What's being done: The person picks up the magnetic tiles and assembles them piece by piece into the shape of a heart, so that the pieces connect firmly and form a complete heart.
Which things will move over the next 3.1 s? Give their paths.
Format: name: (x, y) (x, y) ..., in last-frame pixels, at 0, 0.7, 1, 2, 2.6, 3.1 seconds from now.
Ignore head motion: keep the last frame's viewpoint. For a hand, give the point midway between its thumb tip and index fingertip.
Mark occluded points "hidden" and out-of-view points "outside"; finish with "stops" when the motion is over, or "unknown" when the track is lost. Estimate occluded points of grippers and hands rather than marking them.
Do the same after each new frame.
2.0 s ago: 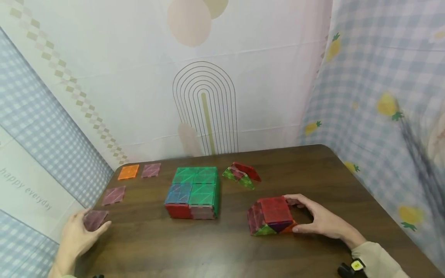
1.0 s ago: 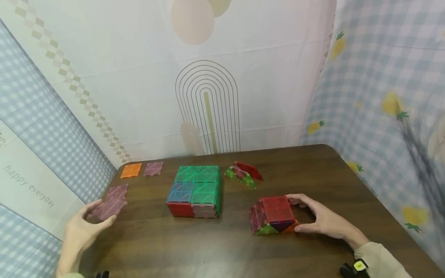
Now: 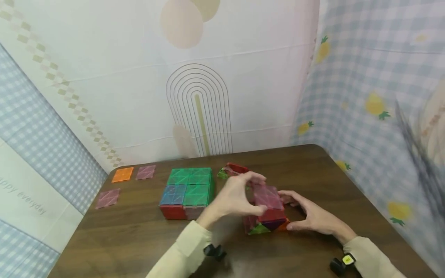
pink square magnetic tile: (267, 198) (285, 209) (285, 209) (286, 208) hidden hidden
red, orange and pink trapezoid tile block: (267, 219) (276, 215) (268, 213) (266, 212) stops
left hand: (266, 194) (289, 203) (265, 206) (253, 215) (252, 214) (233, 188)

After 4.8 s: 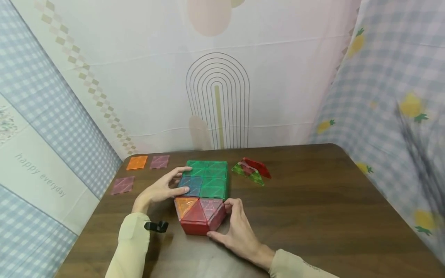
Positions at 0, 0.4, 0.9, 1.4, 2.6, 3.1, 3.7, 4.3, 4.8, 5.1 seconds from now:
pink square magnetic tile: (123, 185) (123, 185) (127, 183) (129, 187) (179, 167) (156, 177) (143, 195) (139, 192) stops
green and pink trapezoid tile panel: (248, 172) (248, 172) (248, 172) (248, 173) (263, 183) (270, 187) (270, 188) (275, 195) (275, 202) (275, 202)
red and pink trapezoid tile panel: (256, 166) (256, 166) (254, 165) (251, 168) (265, 177) (273, 181) (273, 183) (275, 189) (274, 195) (274, 196)
left hand: (191, 177) (182, 174) (136, 178) (136, 187) (188, 166) (160, 173) (149, 174) (267, 190) (271, 200) (271, 201)
right hand: (218, 218) (242, 194) (258, 176) (260, 182) (279, 184) (286, 187) (286, 187) (287, 192) (282, 198) (281, 199)

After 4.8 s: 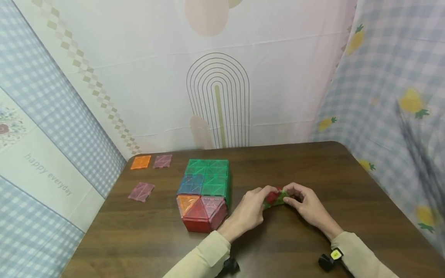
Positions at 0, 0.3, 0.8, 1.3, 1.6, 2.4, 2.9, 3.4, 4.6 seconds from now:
green and pink trapezoid tile panel: (276, 199) (276, 199) (276, 201) (278, 201) (278, 201) (275, 206) (276, 208) (276, 211) (283, 216)
red and pink trapezoid tile panel: (275, 193) (275, 194) (276, 194) (277, 196) (278, 196) (270, 197) (260, 203) (261, 200) (263, 198)
left hand: (271, 198) (272, 199) (273, 201) (274, 201) (276, 201) (268, 202) (264, 213) (260, 201) (258, 205)
right hand: (283, 196) (282, 197) (283, 198) (283, 198) (283, 198) (280, 202) (274, 207) (278, 208) (290, 186)

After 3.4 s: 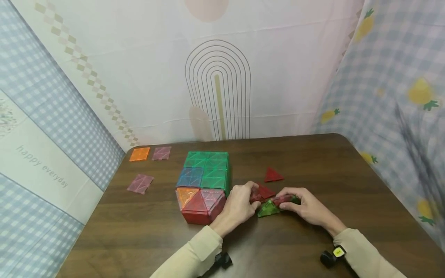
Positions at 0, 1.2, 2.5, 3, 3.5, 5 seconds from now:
red and pink trapezoid tile panel: (261, 194) (264, 192) (268, 190) (265, 187) (267, 186) (280, 183)
red triangular magnetic tile: (273, 175) (273, 175) (273, 175) (277, 175) (288, 184) (293, 182)
left hand: (260, 195) (258, 198) (262, 196) (257, 193) (260, 191) (144, 180)
right hand: (279, 201) (291, 180) (277, 187) (281, 183) (284, 187) (305, 177)

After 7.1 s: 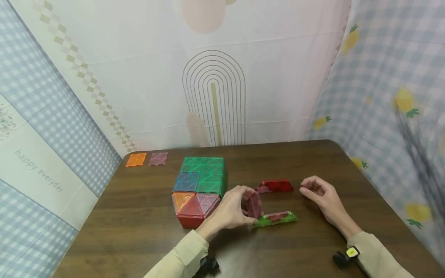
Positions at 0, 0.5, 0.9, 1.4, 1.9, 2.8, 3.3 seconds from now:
pink square magnetic tile: (158, 159) (158, 159) (158, 159) (158, 159) (158, 159) (160, 161) (160, 169)
red and pink trapezoid tile panel: (275, 187) (275, 187) (275, 194) stops
left hand: (257, 207) (257, 207) (257, 207) (252, 193) (171, 148) (165, 169) (161, 170)
right hand: (302, 188) (283, 185) (284, 192) stops

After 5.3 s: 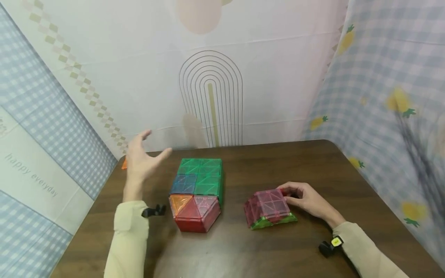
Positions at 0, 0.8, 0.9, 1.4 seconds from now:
orange square magnetic tile: (125, 164) (136, 163) (139, 165) (141, 166)
left hand: (164, 141) (147, 169) (148, 171) (142, 165)

